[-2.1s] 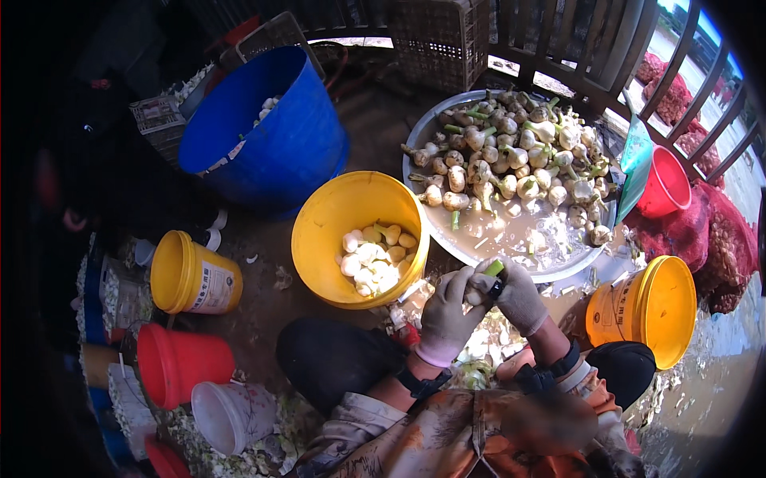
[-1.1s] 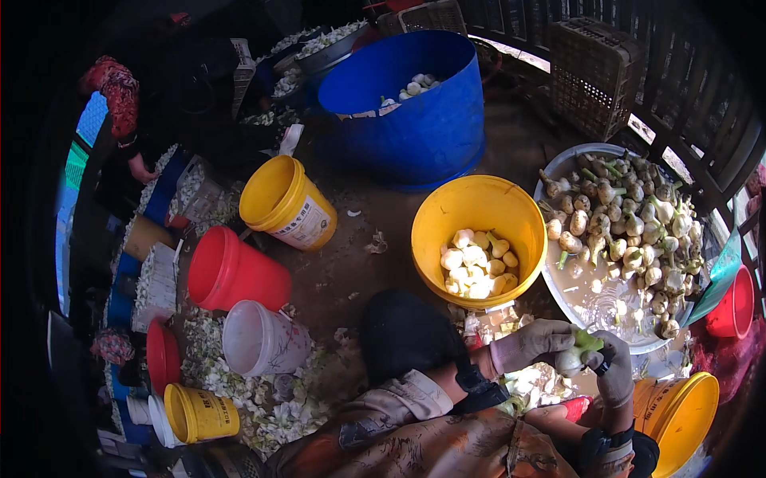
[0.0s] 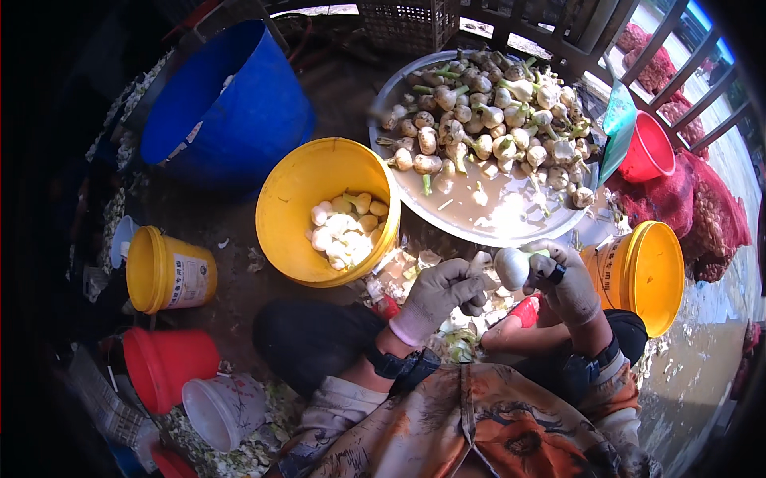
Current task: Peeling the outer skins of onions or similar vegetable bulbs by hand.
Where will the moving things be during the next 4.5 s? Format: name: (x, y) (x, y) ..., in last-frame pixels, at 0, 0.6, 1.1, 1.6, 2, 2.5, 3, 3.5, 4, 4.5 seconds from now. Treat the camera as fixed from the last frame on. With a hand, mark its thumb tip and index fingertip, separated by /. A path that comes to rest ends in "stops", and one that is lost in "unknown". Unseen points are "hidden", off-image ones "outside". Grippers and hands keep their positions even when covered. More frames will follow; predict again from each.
garlic bulb with green stem: hidden (525, 223) (467, 265) (458, 260) (473, 268) (461, 287) (473, 277) (469, 269) (459, 262) (469, 284)
small dark-handled knife: (555, 274) (533, 266) (514, 260) (500, 261) (488, 261) (474, 262) (515, 291) (510, 275) (496, 264) (511, 283)
left hand: (482, 285)/(485, 286) (474, 319)/(459, 314) (495, 277)/(480, 255) (486, 268)/(463, 247) (469, 258)/(463, 251) (482, 303)/(480, 286) (455, 278)/(453, 281) (485, 290)/(461, 251) (479, 277)/(446, 240) (478, 301)/(479, 282)
right hand: (540, 264)/(530, 255) (531, 212)/(536, 209) (492, 254)/(490, 253) (493, 252)/(485, 245) (497, 236)/(487, 231) (467, 265)/(454, 252) (489, 283)/(488, 268) (488, 261)/(490, 258) (477, 247)/(475, 251) (500, 275)/(487, 265)

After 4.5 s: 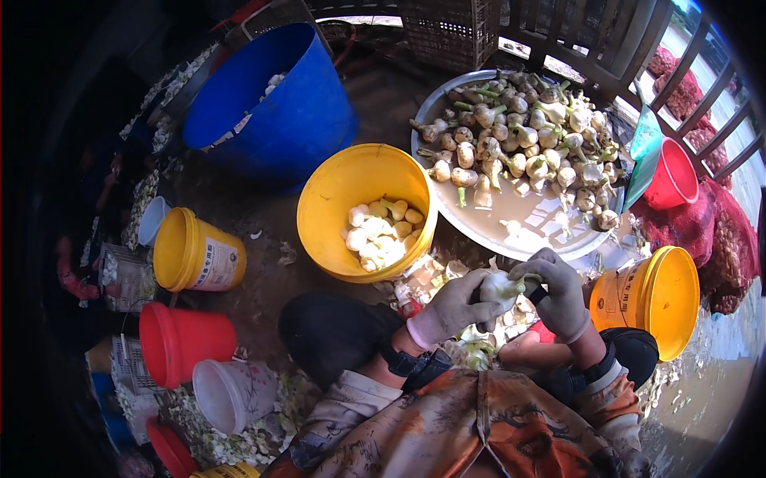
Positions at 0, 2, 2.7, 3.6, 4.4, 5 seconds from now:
garlic bulb with green stem: (497, 288) (526, 254) (463, 236) (349, 233) stops
garlic bulb with short stem: hidden hidden hidden (490, 264) (489, 274) (485, 281)
small dark-handled knife: (535, 290) (556, 257) (543, 243) (514, 266) (523, 279) (527, 304)
left hand: (504, 304)/(506, 288) (493, 330)/(491, 315) (472, 303)/(471, 298) (498, 279)/(482, 246) (481, 272)/(497, 274) (499, 292)/(499, 291)
right hand: (525, 282)/(515, 271) (545, 242)/(537, 251) (519, 222)/(511, 215) (490, 258)/(491, 257) (504, 270)/(497, 267) (505, 297)/(503, 271)

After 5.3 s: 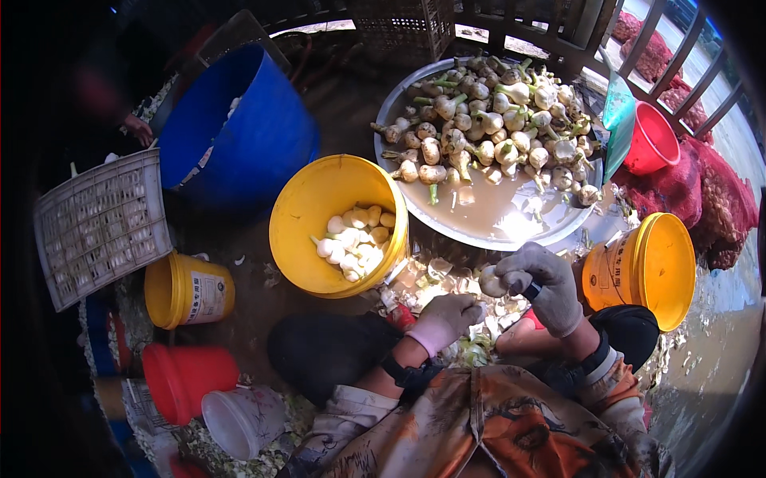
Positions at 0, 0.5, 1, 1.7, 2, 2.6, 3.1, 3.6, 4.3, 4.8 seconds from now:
garlic bulb with green stem: (588, 195) (588, 195) (588, 195) (591, 198) (505, 262) (480, 273) (483, 284) (493, 308) (512, 262) (507, 263)
small dark-handled knife: (531, 289) (527, 283) (530, 275) (525, 284) (523, 288) (502, 267) (507, 271) (533, 294) (539, 259) (539, 265)
left hand: (475, 309)/(469, 301) (489, 296)/(487, 280) (498, 301)/(496, 291) (479, 316)/(475, 294) (507, 268)/(505, 264) (491, 293)/(469, 251) (455, 278)/(491, 275) (481, 285)/(495, 271) (508, 353)/(510, 346) (499, 286)/(481, 287)
right hand: (504, 280)/(499, 272) (503, 282)/(499, 278) (512, 263)/(509, 269) (583, 208)/(584, 197) (512, 278)/(517, 247) (479, 264)/(492, 254) (493, 265)/(497, 251) (504, 294)/(506, 286) (529, 248)/(529, 250) (529, 248)/(524, 256)

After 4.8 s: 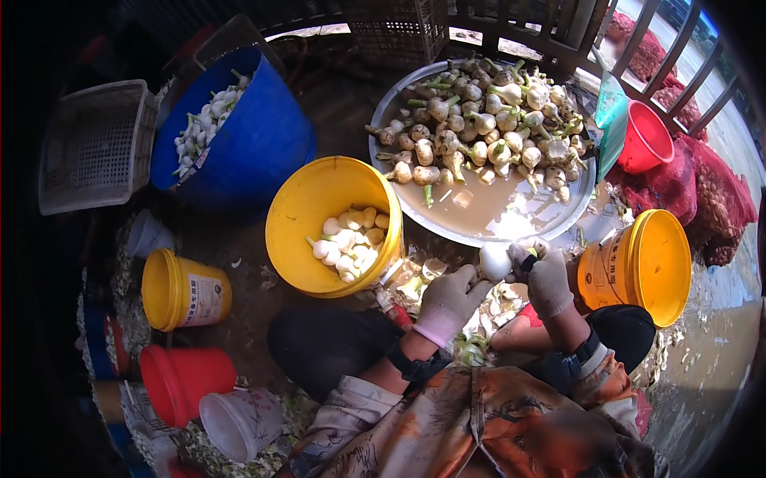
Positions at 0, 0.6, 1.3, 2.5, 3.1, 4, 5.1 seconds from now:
small garlic bulb: hidden hidden (499, 220) (478, 273) (487, 269) (468, 282) (485, 262)
small dark-handled knife: (528, 262) (549, 226) hidden (512, 263) (506, 275) (497, 295) (519, 265)
left hand: (488, 284)/(471, 286) (476, 311)/(466, 303) (476, 292)/(468, 283) (482, 281)/(476, 271) (484, 283)/(486, 277) (482, 303)/(465, 278) (468, 318)/(465, 308)
right hand: (517, 245)/(513, 254) (554, 224)/(549, 204) (495, 222)/(487, 216) (488, 258)/(486, 259) (493, 260)/(490, 259) (484, 289)/(474, 273) (499, 251)/(497, 257)

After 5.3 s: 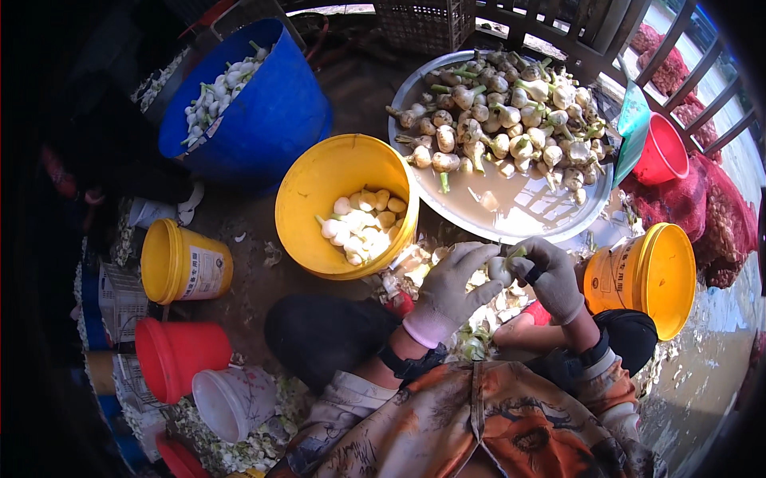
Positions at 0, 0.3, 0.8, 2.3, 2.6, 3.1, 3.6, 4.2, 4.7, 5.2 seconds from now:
small garlic bulb: hidden hidden hidden (564, 211) (497, 256) (482, 271) (483, 299) (513, 282) (518, 278) (512, 289)
small dark-handled knife: (533, 274) (537, 267) (520, 278) hidden (524, 264) (518, 279) (526, 291) (536, 305) (545, 286) (539, 293)
left hand: (495, 280)/(490, 259) (496, 297)/(495, 286) (493, 277)/(490, 265) (486, 283)/(479, 272) (511, 272)/(501, 254) (492, 285)/(483, 267) (493, 311)/(493, 292) (506, 286)/(510, 281) (487, 316)/(481, 291) (512, 298)/(507, 286)
right hand: (514, 261)/(514, 261) (520, 254)/(521, 253) (503, 266)/(503, 268) (569, 213)/(567, 218) (514, 249)/(501, 249) (495, 273)/(492, 260) (507, 308)/(500, 292) (519, 301)/(519, 286) (530, 278)/(530, 269) (521, 288)/(523, 279)

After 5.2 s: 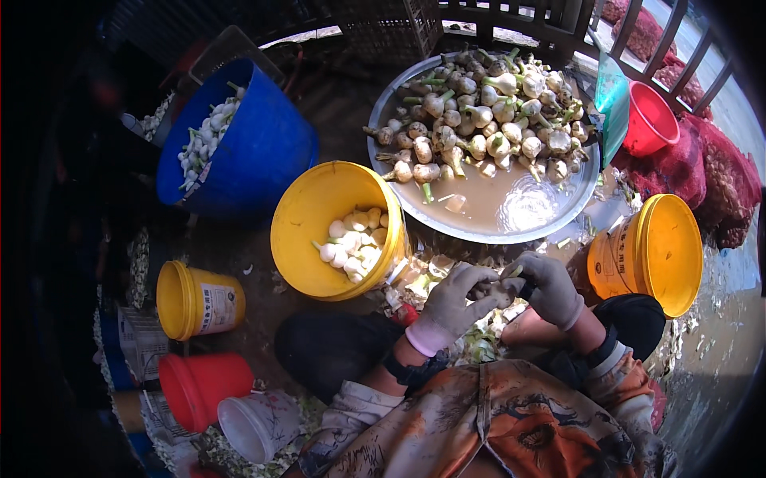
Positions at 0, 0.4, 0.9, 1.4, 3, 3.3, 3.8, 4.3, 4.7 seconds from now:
small garlic bulb: (497, 290) (500, 296) (495, 290) (662, 243) hidden hidden hidden hidden hidden
large garlic bulb with green stem: hidden hidden hidden hidden (478, 283) (475, 272) (463, 278) (480, 290) (480, 289)
small dark-handled knife: (525, 290) (522, 288) (527, 287) hidden (511, 256) (501, 268) (516, 289) (536, 292) (528, 293)
left hand: (497, 299)/(491, 288) (496, 308)/(488, 302) (496, 305)/(487, 295) (463, 325)/(471, 307) (468, 290)/(486, 267) (485, 291)/(464, 250) (444, 273)/(481, 274) (489, 309)/(488, 280) (482, 301)/(475, 261)
right hand: (506, 287)/(507, 279) (505, 283)/(503, 282) (514, 274)/(510, 281) (649, 238)/(651, 230) (496, 259)/(492, 248) (481, 260)/(487, 251) (494, 277)/(490, 268) (514, 284)/(508, 254) (502, 289)/(497, 278)

